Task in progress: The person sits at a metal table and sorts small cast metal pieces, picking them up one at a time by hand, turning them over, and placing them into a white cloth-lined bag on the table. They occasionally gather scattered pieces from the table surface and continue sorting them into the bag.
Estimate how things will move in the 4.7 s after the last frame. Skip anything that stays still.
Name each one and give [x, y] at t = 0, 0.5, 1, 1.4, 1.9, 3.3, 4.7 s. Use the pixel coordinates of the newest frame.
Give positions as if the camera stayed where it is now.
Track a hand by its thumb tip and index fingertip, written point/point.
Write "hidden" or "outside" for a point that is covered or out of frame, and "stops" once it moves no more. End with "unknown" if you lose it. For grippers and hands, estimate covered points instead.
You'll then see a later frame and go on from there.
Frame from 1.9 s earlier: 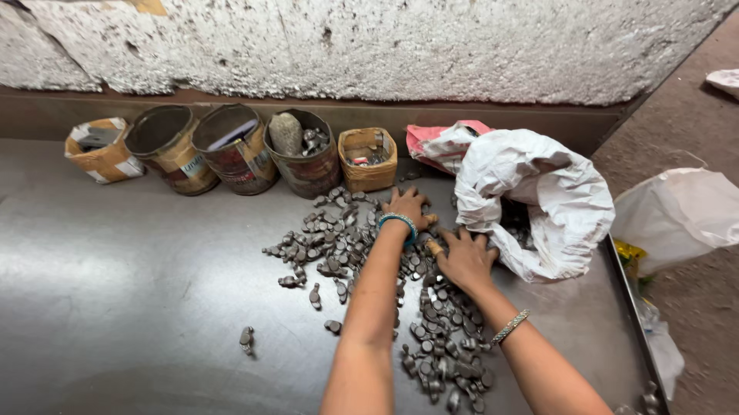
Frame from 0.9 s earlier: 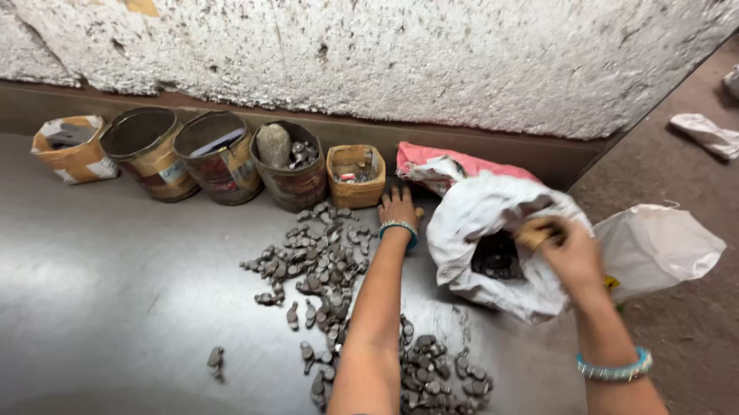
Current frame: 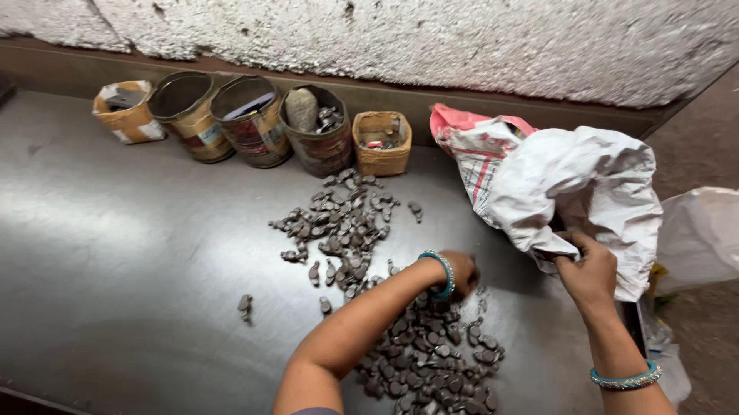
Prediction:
white cloth bag: [577, 205] [539, 248] stops
pink and white printed sack: [476, 148] [476, 148] [482, 148] [435, 191] stops
large pile of cast metal pieces: [398, 311] [399, 309] [410, 312] [398, 301] [389, 341] [378, 360] [380, 359]
left hand: [476, 288]/[481, 275] [382, 184]/[360, 155] [388, 191]/[370, 164] [388, 203]/[377, 172] [381, 285]/[383, 268] [355, 300]/[358, 288] outside/[333, 385]
right hand: [554, 250]/[559, 234] [426, 264]/[419, 242] [465, 181]/[460, 163] [387, 198]/[384, 180] [390, 295]/[384, 278] [364, 291]/[354, 276] outside

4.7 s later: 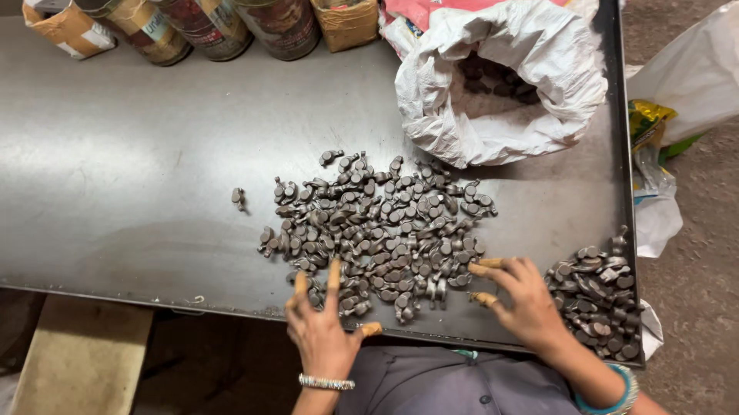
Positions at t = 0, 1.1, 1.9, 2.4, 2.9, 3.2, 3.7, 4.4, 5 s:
large pile of cast metal pieces: [379, 231] [374, 218] [374, 205] stops
small cast metal piece: hidden [472, 277] [475, 288] [476, 208] [476, 119] stops
small curved cast metal piece: hidden hidden hidden [457, 294] [463, 294] [551, 230] [607, 166] stops
small cast metal piece: hidden hidden hidden hidden hidden hidden [465, 276] [476, 285] [481, 281]
left hand: [378, 323]/[337, 256] [373, 249]/[350, 209] [456, 277]/[458, 267] [429, 320]/[392, 262] [423, 303]/[406, 258] [421, 288]/[408, 253] [421, 274]/[407, 240] [419, 267]/[413, 246] [423, 277]/[415, 262]
right hand: [479, 300]/[476, 266] [484, 284]/[494, 268] [504, 285]/[486, 279] [524, 218]/[532, 195] [473, 304]/[479, 290] [558, 226]/[577, 223] [468, 293]/[466, 260] [479, 293]/[501, 267] [508, 284]/[485, 267]

